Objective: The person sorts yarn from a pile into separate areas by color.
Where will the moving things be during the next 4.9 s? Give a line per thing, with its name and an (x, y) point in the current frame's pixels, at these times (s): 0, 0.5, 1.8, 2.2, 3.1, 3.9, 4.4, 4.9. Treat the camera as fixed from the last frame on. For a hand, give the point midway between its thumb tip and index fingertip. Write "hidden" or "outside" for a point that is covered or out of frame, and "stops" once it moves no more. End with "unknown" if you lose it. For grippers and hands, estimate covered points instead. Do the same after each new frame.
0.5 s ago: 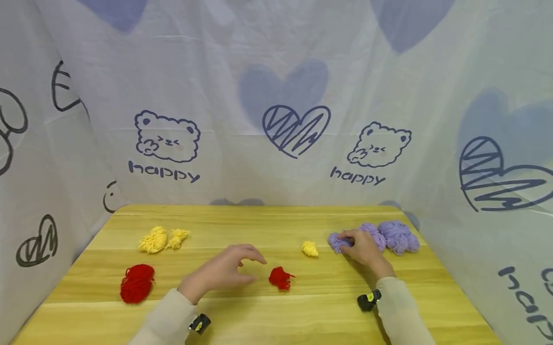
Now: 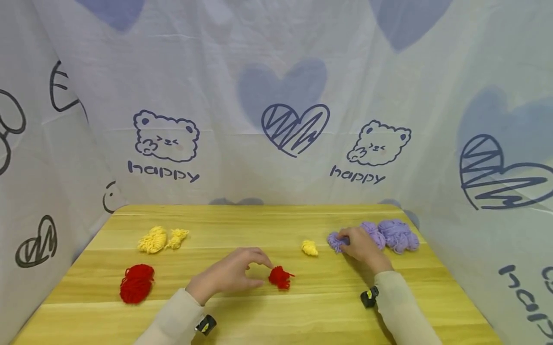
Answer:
small red yarn bundle: (280, 278) (280, 278) (278, 278) (275, 277) (243, 271) (208, 269) (185, 271) (173, 274)
left hand: (268, 270) (268, 271) (284, 277) (279, 275) (250, 270) (217, 266) (196, 268) (185, 272)

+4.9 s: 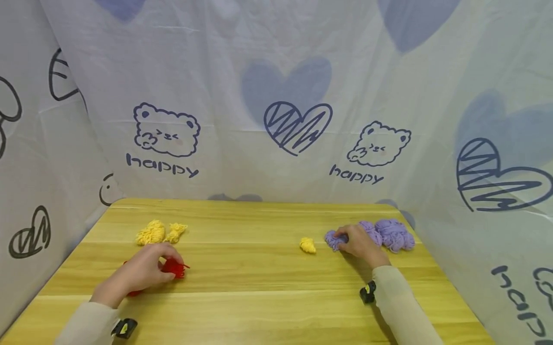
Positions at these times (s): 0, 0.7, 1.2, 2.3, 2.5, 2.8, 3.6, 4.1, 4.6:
small red yarn bundle: (174, 268) (171, 273) (166, 274) (161, 275) stops
left hand: (184, 267) (180, 272) (175, 273) (195, 259) (214, 254) (242, 250) (281, 249) (295, 245) (304, 241)

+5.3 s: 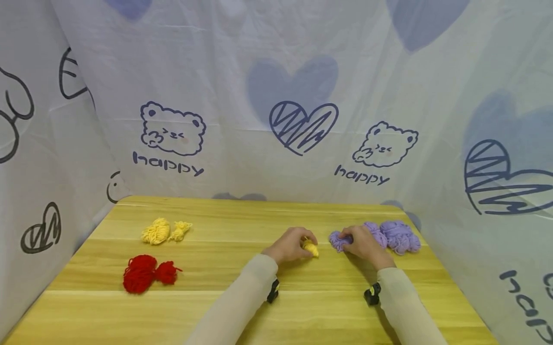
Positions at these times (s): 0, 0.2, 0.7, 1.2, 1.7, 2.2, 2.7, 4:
small yellow yarn bundle: (310, 248) (310, 249) (309, 249) (299, 243) (278, 229) (252, 227) (229, 226) (196, 233)
left hand: (311, 246) (310, 247) (309, 246) (299, 240) (279, 228) (253, 225) (232, 224) (202, 229)

